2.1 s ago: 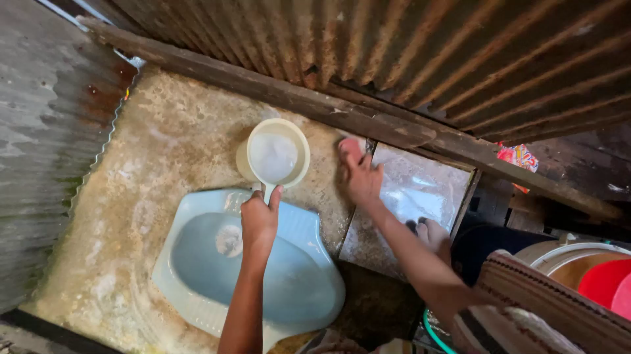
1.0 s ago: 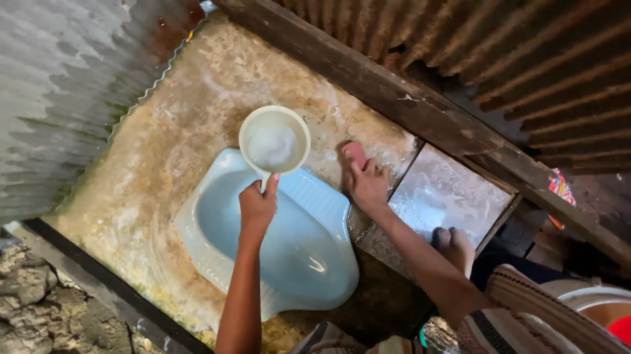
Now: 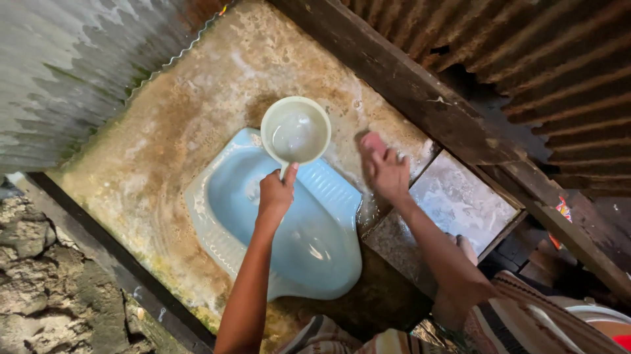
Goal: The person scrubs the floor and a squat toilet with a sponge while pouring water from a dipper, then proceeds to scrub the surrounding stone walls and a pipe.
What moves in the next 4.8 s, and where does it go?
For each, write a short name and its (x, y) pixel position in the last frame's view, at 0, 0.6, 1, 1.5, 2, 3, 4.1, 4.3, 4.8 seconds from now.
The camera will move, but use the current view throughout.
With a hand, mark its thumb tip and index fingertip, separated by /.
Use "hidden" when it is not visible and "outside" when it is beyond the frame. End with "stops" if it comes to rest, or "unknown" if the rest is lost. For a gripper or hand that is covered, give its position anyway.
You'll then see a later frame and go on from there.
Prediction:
cream plastic water dipper: (296, 132) (304, 132) (307, 134) (313, 137) (314, 139) (291, 143) (280, 138) stops
pink scrubbing sponge: (373, 145) (381, 145) (406, 145) (405, 157) (383, 164) (349, 164) (334, 155) (347, 165) (320, 141)
left hand: (297, 163)/(291, 185) (306, 162)/(298, 185) (310, 165)/(303, 187) (314, 166)/(306, 190) (315, 169)/(307, 190) (295, 171)/(288, 193) (286, 167)/(282, 191) stops
right hand: (368, 168)/(372, 153) (373, 163)/(377, 147) (397, 161)/(401, 149) (396, 173)/(402, 158) (374, 179)/(379, 163) (351, 182)/(347, 166) (333, 172)/(330, 156) (348, 185)/(344, 170) (315, 159)/(311, 144)

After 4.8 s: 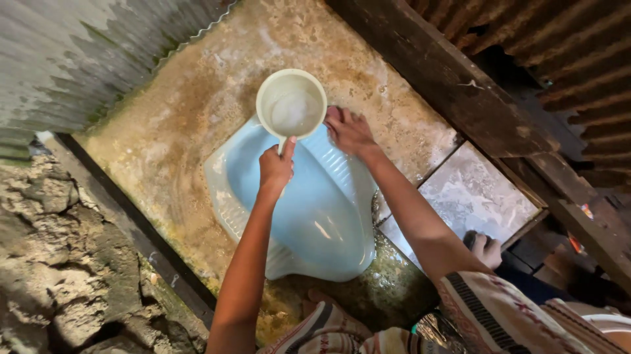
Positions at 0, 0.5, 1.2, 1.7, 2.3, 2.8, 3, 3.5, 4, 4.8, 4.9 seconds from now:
cream plastic water dipper: (291, 105) (291, 107) (288, 106) (290, 102) (294, 105) (298, 106) (299, 106) (301, 108) stops
pink scrubbing sponge: (334, 116) (331, 118) (333, 122) (355, 143) (363, 146) (379, 155) (377, 158) (383, 151) (386, 150) (405, 130) (403, 130)
right hand: (327, 134)/(324, 118) (323, 128)/(327, 117) (330, 133)/(333, 111) (351, 152)/(355, 134) (360, 153)/(362, 137) (377, 161)/(377, 146) (371, 166)/(374, 152) (379, 153)/(382, 139) (382, 153)/(385, 145) (405, 130)/(412, 122) (398, 135)/(408, 124)

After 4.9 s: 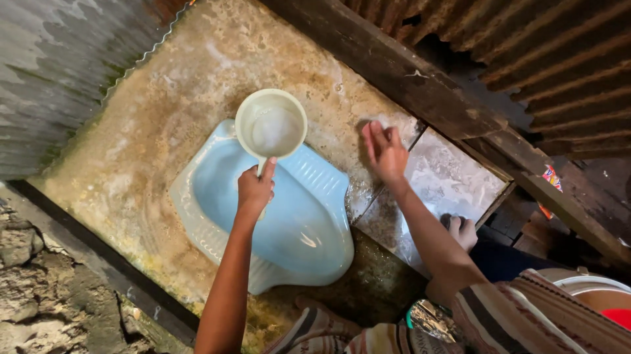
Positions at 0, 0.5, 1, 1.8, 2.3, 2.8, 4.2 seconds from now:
cream plastic water dipper: (270, 126) (242, 122) (220, 120) stops
pink scrubbing sponge: (371, 134) (353, 143) (310, 146) (287, 133) (312, 153) (307, 149) (289, 140)
left hand: (275, 158)/(270, 181) (251, 152)/(252, 174) (233, 153)/(237, 173) stops
right hand: (367, 140)/(375, 127) (351, 143)/(358, 133) (309, 158)/(307, 143) (286, 143)/(284, 126) (312, 162)/(309, 144) (311, 161)/(308, 143) (291, 150)/(289, 133)

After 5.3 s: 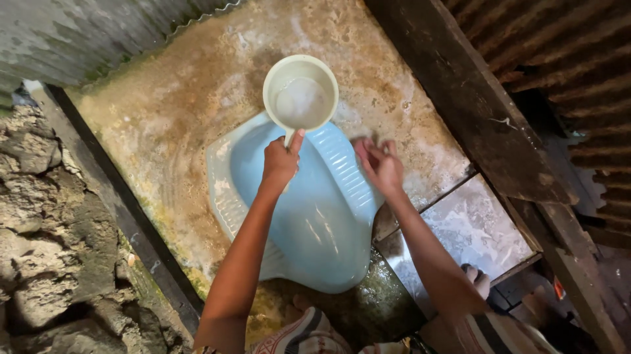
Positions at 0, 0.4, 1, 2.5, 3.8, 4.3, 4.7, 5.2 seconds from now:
cream plastic water dipper: (301, 95) (297, 95) (281, 83) (270, 55) (273, 78) (304, 105) stops
pink scrubbing sponge: (363, 149) (346, 127) (325, 97) (314, 78) (332, 103) (352, 154) (343, 149) (341, 140)
left hand: (305, 130)/(296, 153) (300, 130)/(292, 155) (287, 118)/(283, 143) (277, 92)/(272, 115) (282, 112)/(279, 135) (302, 139)/(292, 160) stops
right hand: (362, 159)/(367, 143) (343, 136)/(346, 118) (321, 106)/(319, 92) (305, 84)/(308, 76) (329, 111)/(332, 95) (349, 162)/(355, 147) (339, 156)/(346, 141) (337, 149)/(343, 135)

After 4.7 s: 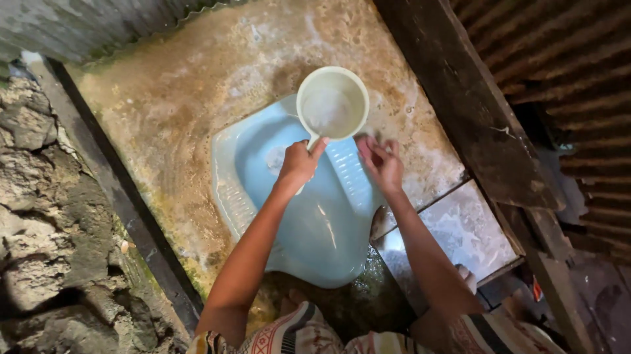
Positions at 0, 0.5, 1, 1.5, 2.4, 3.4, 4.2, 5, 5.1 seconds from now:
cream plastic water dipper: (332, 104) (333, 103) (334, 103) (330, 99) (337, 103) (336, 76) (326, 72) (306, 58) (292, 48)
pink scrubbing sponge: (366, 148) (365, 138) (377, 156) (372, 156) (380, 121) (400, 100) (385, 71) (368, 108) (357, 119)
left hand: (328, 140)/(315, 156) (329, 138)/(316, 156) (330, 138)/(316, 155) (328, 134)/(315, 154) (334, 136)/(318, 154) (335, 110)/(325, 127) (329, 105)/(323, 126) (308, 100)/(307, 120) (295, 94)/(293, 116)
right hand: (362, 154)/(370, 139) (360, 147)/(367, 133) (373, 162)/(381, 148) (368, 163)/(376, 148) (375, 130)/(381, 113) (397, 98)/(401, 96) (381, 78)/(389, 63) (364, 117)/(372, 100) (356, 125)/(360, 111)

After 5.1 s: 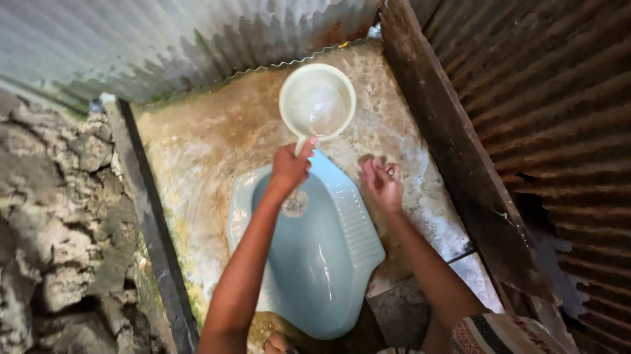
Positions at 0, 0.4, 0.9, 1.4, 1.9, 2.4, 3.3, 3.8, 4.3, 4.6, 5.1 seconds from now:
cream plastic water dipper: (317, 103) (259, 139) (235, 153) (232, 152) (222, 155) (209, 156) (192, 162) (190, 167) (189, 165) (188, 166) (180, 166)
pink scrubbing sponge: (370, 169) (358, 148) (332, 138) (307, 129) (304, 115) (295, 125) (261, 133) (284, 131) (281, 129) (263, 137) (236, 146)
left hand: (314, 140)/(310, 158) (262, 169)/(264, 190) (242, 182)/(245, 200) (239, 179)/(243, 198) (228, 183)/(235, 200) (217, 185)/(223, 204) (203, 190)/(211, 207) (199, 193)/(208, 211) (198, 192)/(209, 209) (197, 192)/(207, 211) (189, 192)/(198, 211)
right hand: (368, 174)/(373, 162) (354, 152)/(359, 140) (329, 145)/(334, 128) (308, 137)/(307, 122) (306, 123)/(301, 111) (290, 127)/(290, 127) (254, 135)/(259, 133) (277, 130)/(279, 129) (274, 129)/(282, 126) (261, 138)/(274, 143) (237, 157)/(232, 141)

